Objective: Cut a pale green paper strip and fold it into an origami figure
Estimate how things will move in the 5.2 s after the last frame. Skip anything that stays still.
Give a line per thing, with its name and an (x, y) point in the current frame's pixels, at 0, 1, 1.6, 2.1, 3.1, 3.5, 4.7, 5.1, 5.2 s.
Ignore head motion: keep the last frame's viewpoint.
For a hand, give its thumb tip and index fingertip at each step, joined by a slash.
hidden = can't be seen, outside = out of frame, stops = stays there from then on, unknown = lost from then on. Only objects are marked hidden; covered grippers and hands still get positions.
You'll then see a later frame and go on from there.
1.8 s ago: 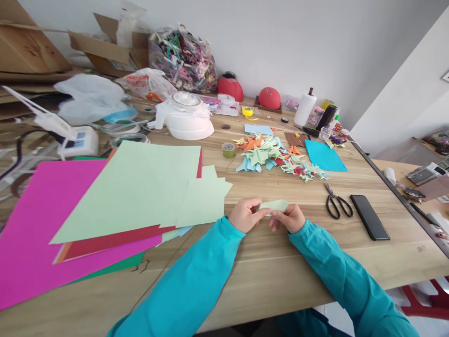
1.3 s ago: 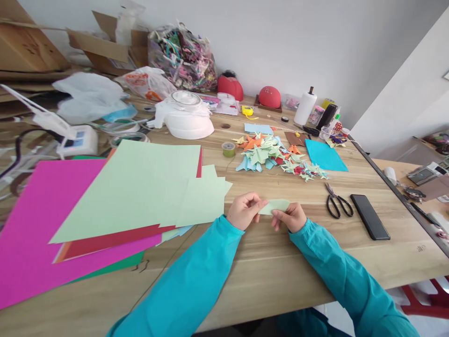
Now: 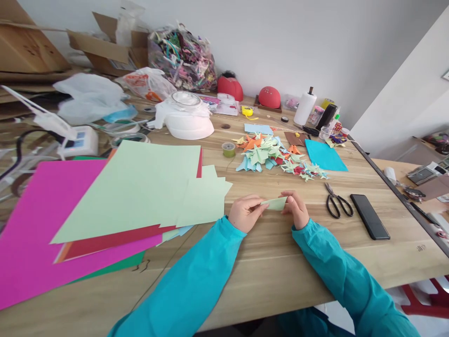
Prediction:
small pale green folded paper: (275, 204) (276, 210) (278, 211) (280, 209) (279, 206) (274, 203) (273, 208) (269, 217) (268, 218)
left hand: (270, 204)/(271, 208) (271, 205)/(268, 214) (272, 206)/(268, 217) (273, 210)/(274, 197) (271, 207)/(274, 205) (267, 204)/(269, 201) (268, 205)/(269, 197) (265, 204)/(267, 203) (267, 205)/(267, 205)
right hand: (286, 198)/(280, 197) (285, 198)/(278, 209) (283, 201)/(281, 212) (288, 195)/(284, 207) (282, 197)/(281, 206) (283, 198)/(283, 189) (282, 199)/(273, 205) (276, 206)/(275, 205) (274, 208)/(274, 208)

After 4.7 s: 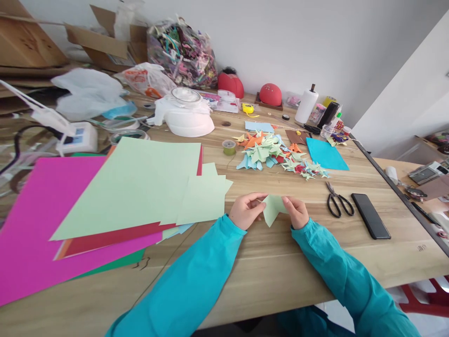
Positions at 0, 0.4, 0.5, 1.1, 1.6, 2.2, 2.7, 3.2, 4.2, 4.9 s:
small pale green folded paper: (274, 207) (269, 216) stops
left hand: (269, 204)/(270, 196) (266, 202)/(268, 201) (267, 204)/(268, 204) stops
right hand: (283, 198)/(274, 203) (276, 204)/(275, 204) (274, 206)/(275, 207) (276, 203)/(276, 205) (276, 204)/(276, 206) (276, 201)/(275, 203) (276, 201)/(274, 202) (275, 206)/(272, 203) (277, 210)/(270, 210) (275, 210)/(270, 211)

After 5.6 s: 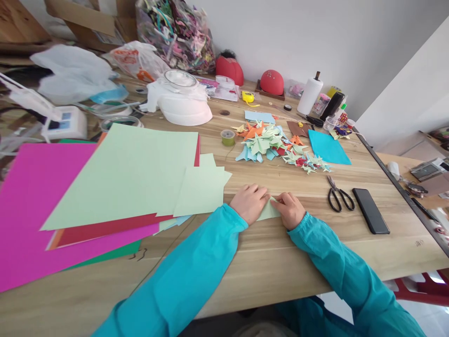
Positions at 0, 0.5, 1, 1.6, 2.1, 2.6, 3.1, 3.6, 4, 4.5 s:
left hand: (265, 200)/(268, 197) (267, 201)/(269, 197) (267, 201)/(269, 198) (263, 205)/(264, 205) (262, 205)/(267, 196) (263, 207)/(268, 197) (265, 205)/(271, 197) (269, 207)/(270, 199) stops
right hand: (276, 204)/(269, 204) (275, 204)/(270, 203) (276, 205)/(269, 204) (274, 206)/(270, 204) (275, 205)/(269, 204) (275, 205)/(269, 203) (275, 205)/(268, 202) (274, 209)/(270, 201) (276, 207)/(271, 201) (285, 214)/(283, 209)

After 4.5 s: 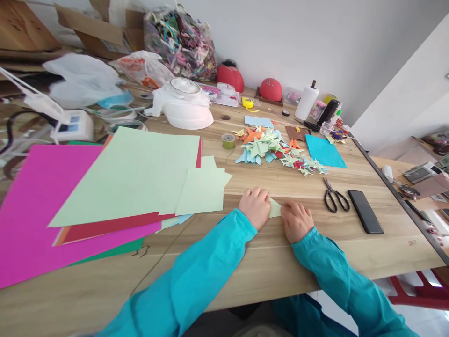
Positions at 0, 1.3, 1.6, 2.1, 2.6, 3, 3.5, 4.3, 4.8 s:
small pale green folded paper: (273, 208) (270, 202) (272, 201) (269, 202) (262, 199) (262, 200) (261, 199) (264, 202) (268, 202)
left hand: (270, 201)/(267, 202) (269, 196)/(268, 195) (269, 196)/(268, 194) (269, 198)/(270, 193) (258, 193)/(254, 191) (263, 197)/(264, 189) (255, 193)/(257, 186) (256, 194)/(265, 191) (263, 198)/(264, 200)
right hand: (283, 215)/(280, 210) (273, 200)/(271, 199) (281, 207)/(278, 207) (270, 194)/(265, 191) (267, 196)/(264, 194) (265, 198)/(262, 195) (264, 198)/(261, 194) (268, 196)/(263, 193) (269, 197)/(265, 190)

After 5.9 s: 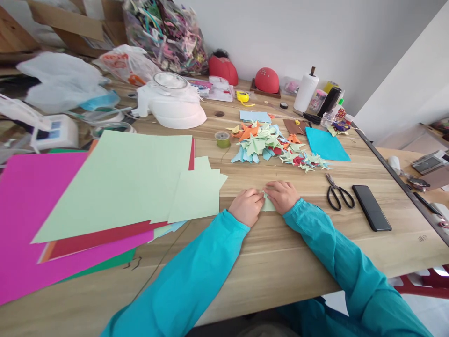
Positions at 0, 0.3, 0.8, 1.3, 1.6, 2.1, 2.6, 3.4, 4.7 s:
left hand: (258, 203)/(266, 201) (263, 201)/(265, 201) (263, 199)/(265, 200) (262, 201)/(265, 200) (262, 201)/(265, 200) (259, 207)/(264, 198) (260, 205)/(265, 197) (258, 206)/(265, 200) (262, 196)/(260, 192)

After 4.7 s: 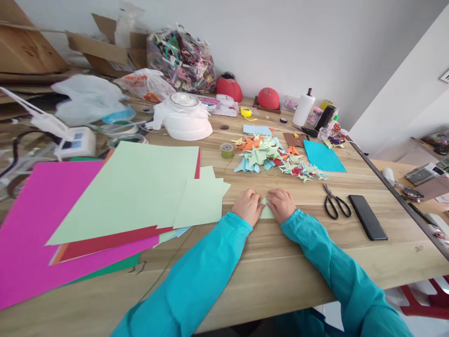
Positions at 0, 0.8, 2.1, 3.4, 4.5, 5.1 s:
small pale green folded paper: (266, 210) (267, 214) (264, 221) (264, 223) (265, 222) (269, 214)
left hand: (262, 204)/(260, 201) (263, 205)/(264, 204) (274, 210)/(266, 211) (273, 202)/(263, 214) (274, 208)/(265, 215) (270, 203)/(266, 210)
right hand: (268, 203)/(265, 198) (268, 205)/(268, 205) (263, 216)/(269, 219) (262, 222)/(265, 225) (263, 220)/(265, 223) (270, 205)/(273, 214)

